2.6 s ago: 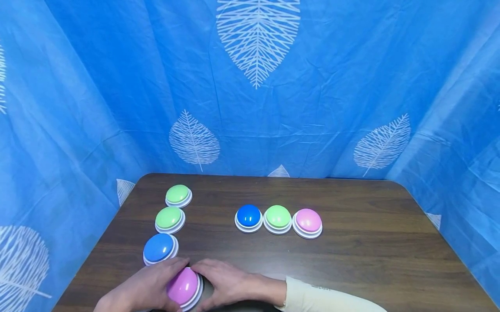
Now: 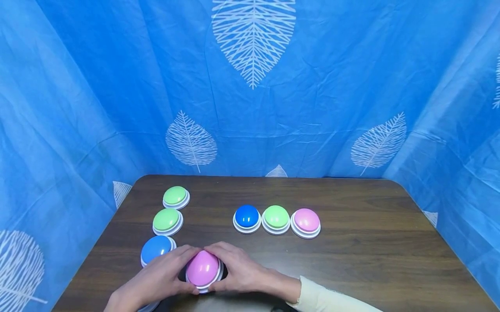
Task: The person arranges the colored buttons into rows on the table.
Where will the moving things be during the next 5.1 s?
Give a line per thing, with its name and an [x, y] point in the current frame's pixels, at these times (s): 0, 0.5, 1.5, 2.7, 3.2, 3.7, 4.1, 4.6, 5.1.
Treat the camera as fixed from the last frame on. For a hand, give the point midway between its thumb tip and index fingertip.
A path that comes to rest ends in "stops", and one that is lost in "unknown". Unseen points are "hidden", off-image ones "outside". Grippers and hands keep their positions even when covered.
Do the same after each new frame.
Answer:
pink dome button with white base: [203, 270] [216, 262] [241, 246] [280, 233] [296, 229] [304, 227] [314, 225] [325, 224] [338, 227]
left hand: [204, 273] [217, 263] [238, 247] [278, 233] [294, 228] [303, 226] [313, 224] [325, 224] [338, 227]
right hand: [206, 269] [219, 263] [246, 246] [286, 234] [302, 230] [309, 228] [320, 227] [331, 226] [344, 230]

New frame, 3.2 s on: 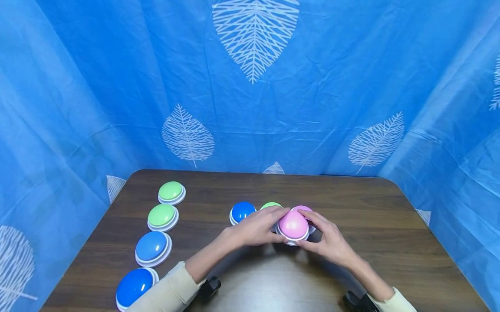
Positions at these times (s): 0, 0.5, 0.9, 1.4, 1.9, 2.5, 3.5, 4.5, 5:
pink dome button with white base: [294, 226] [302, 225] [311, 223] [323, 222] [335, 225] [338, 227] [333, 224] stops
left hand: [292, 226] [300, 223] [310, 221] [322, 222] [335, 225] [337, 227] [332, 226] [332, 223] [327, 213]
right hand: [299, 228] [307, 226] [317, 225] [328, 224] [341, 228] [344, 229] [340, 224] [338, 222] [332, 214]

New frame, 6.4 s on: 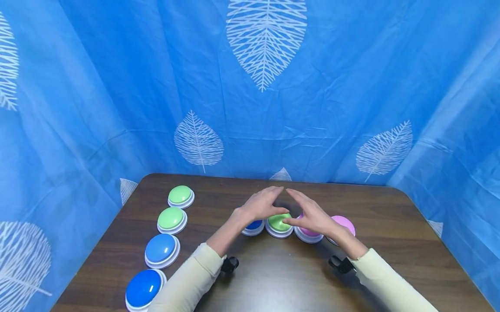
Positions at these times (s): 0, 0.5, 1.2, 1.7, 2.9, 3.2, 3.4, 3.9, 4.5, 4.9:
left hand: [288, 200] [261, 196] [226, 191] [211, 191] [179, 196] [176, 196] [175, 197] stops
right hand: [287, 205] [266, 204] [238, 202] [225, 200] [204, 204] [201, 204] [199, 202] [192, 199] stops

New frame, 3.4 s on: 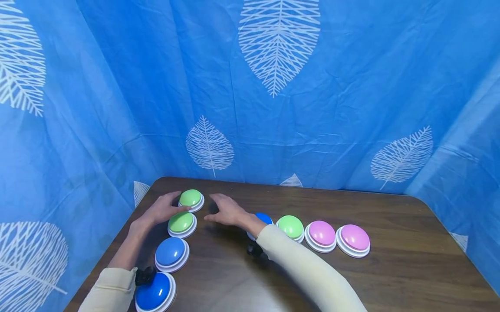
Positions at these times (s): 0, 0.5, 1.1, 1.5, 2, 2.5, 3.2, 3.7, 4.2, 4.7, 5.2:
green dome button with white base: [191, 200] [191, 200] [191, 200] [190, 200] [191, 200] [190, 198] [191, 198] [191, 197] [194, 196] [199, 197] [206, 200]
left hand: [185, 200] [182, 200] [181, 201] [182, 200] [185, 200] [188, 198] [189, 198] [191, 197] [194, 197] [199, 200] [206, 202]
right hand: [208, 207] [202, 202] [198, 201] [200, 202] [200, 201] [197, 201] [196, 200] [198, 198] [200, 195] [204, 197] [210, 200]

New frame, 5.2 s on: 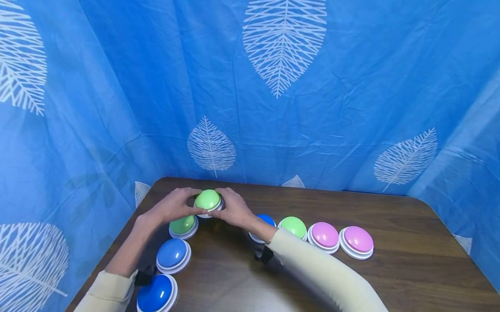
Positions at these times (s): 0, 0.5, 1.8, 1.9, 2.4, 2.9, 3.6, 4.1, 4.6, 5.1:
green dome button with white base: [208, 202] [214, 207] [227, 223] [228, 225] [237, 235] [248, 250] [257, 263] [259, 260] stops
left hand: [207, 205] [210, 210] [224, 226] [225, 228] [233, 239] [244, 253] [254, 265] [255, 263] [253, 259] [242, 246]
right hand: [212, 202] [218, 207] [232, 225] [234, 227] [242, 237] [254, 251] [263, 266] [264, 263] [264, 264] [258, 252]

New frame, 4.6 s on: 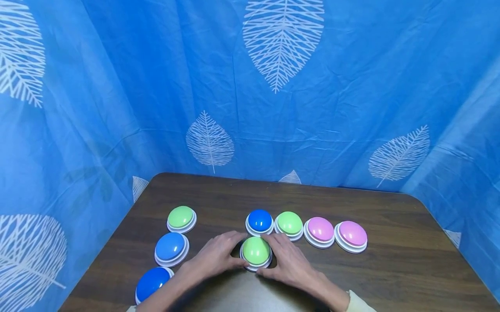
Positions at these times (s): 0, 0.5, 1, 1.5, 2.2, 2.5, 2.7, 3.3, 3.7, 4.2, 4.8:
left hand: [251, 251] [240, 239] [219, 225] [199, 216] [178, 214] [173, 215] [173, 216] [175, 222] [176, 224] [176, 224] [183, 218]
right hand: [261, 256] [255, 245] [243, 232] [224, 221] [199, 219] [197, 220] [196, 221] [190, 221] [189, 222] [189, 222] [193, 218]

